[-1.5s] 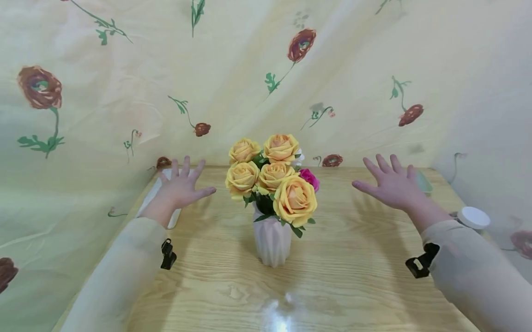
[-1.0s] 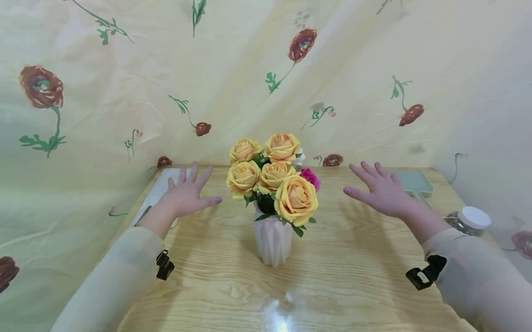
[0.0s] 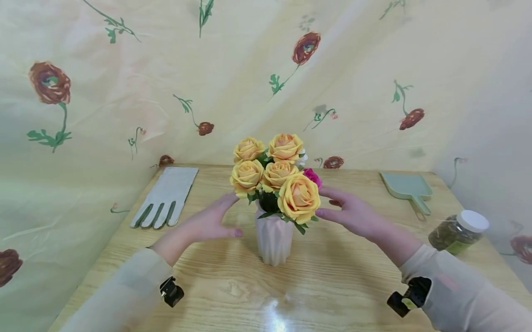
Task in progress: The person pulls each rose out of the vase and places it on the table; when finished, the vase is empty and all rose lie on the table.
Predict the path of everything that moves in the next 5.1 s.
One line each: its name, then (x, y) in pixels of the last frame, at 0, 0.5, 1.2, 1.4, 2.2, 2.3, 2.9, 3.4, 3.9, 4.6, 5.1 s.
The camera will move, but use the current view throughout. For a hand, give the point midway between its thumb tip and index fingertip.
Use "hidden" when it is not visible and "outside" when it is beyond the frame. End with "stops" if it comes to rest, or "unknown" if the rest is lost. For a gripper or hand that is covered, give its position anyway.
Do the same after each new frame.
pink rose: (313, 178) (313, 178) (311, 178) (311, 178) (318, 165) (320, 163) (333, 124) (371, 108) (409, 121) (431, 135) (431, 135)
left hand: (252, 211) (264, 224) (271, 226) stops
right hand: (322, 200) (310, 204) (305, 202) (303, 198) (314, 184) (316, 181) (324, 149) (352, 133) (383, 138) (407, 145) (412, 151)

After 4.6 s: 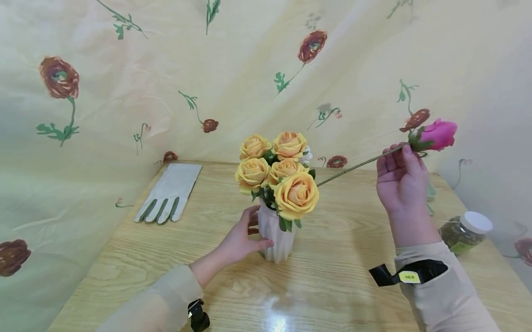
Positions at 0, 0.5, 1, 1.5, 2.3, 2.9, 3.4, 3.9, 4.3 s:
pink rose: (437, 136) (437, 135) (377, 149) (349, 166) (324, 189) (319, 199) (316, 206) (313, 210) (313, 210)
right hand: (412, 145) (417, 151) (382, 168) (355, 184) (327, 206) (316, 217) (314, 221) (315, 223) (320, 214)

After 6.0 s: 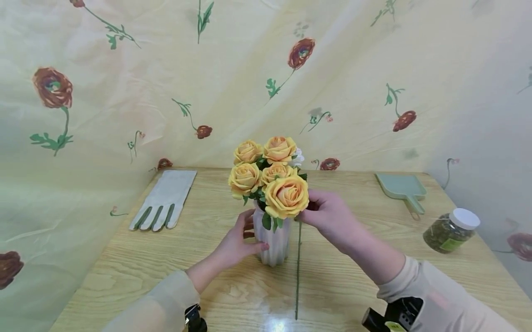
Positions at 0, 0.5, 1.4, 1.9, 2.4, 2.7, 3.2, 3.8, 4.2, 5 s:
yellow rose: (287, 196) (286, 195) (292, 183) (310, 159) (346, 133) (373, 124) (413, 131) (434, 144) (435, 159) (376, 182)
right hand: (297, 209) (300, 215) (291, 198) (305, 186) (329, 168) (348, 160) (378, 159) (401, 162) (405, 170) (365, 200)

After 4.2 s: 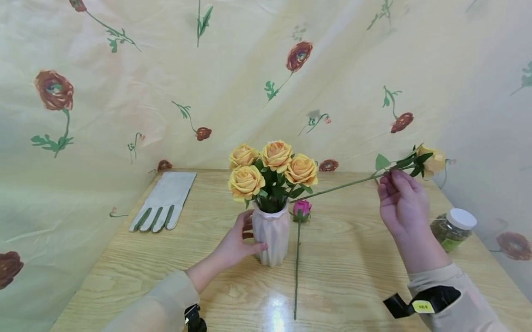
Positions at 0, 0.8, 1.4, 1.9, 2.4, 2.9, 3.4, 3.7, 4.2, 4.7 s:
yellow rose: (430, 160) (372, 184) (341, 195) (325, 205) (313, 208) (313, 211) (313, 218) stops
right hand: (402, 172) (362, 202) (342, 216) (331, 224) (323, 229) (322, 229) (321, 208) (314, 202) (308, 201) (300, 193)

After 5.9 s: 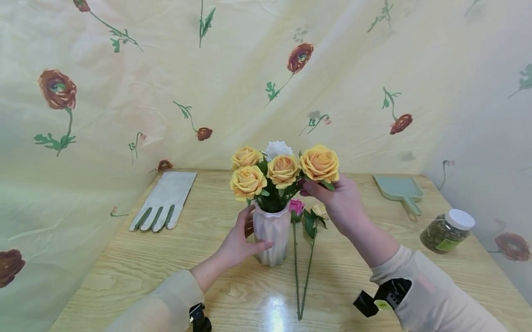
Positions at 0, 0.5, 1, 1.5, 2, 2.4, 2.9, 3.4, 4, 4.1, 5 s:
yellow rose: (320, 164) (345, 155) (385, 154) (435, 152) (465, 147) (447, 156) (411, 169) (374, 182) (348, 201) (344, 203) (338, 215)
right hand: (312, 177) (332, 169) (363, 162) (401, 165) (427, 159) (421, 173) (396, 187) (370, 200) (345, 218) (343, 220) (341, 229)

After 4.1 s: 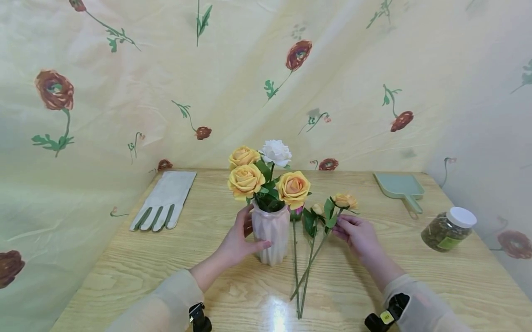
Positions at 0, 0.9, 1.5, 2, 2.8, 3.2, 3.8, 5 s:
yellow rose: (344, 202) (338, 213) (341, 218) (337, 220) stops
yellow rose: (293, 187) (293, 187) (293, 187) (293, 187) (293, 187) (293, 187) (291, 189) (301, 172)
right hand: (343, 219) (341, 228) (347, 230) (346, 217) (315, 205) (303, 205) (296, 203) (304, 180)

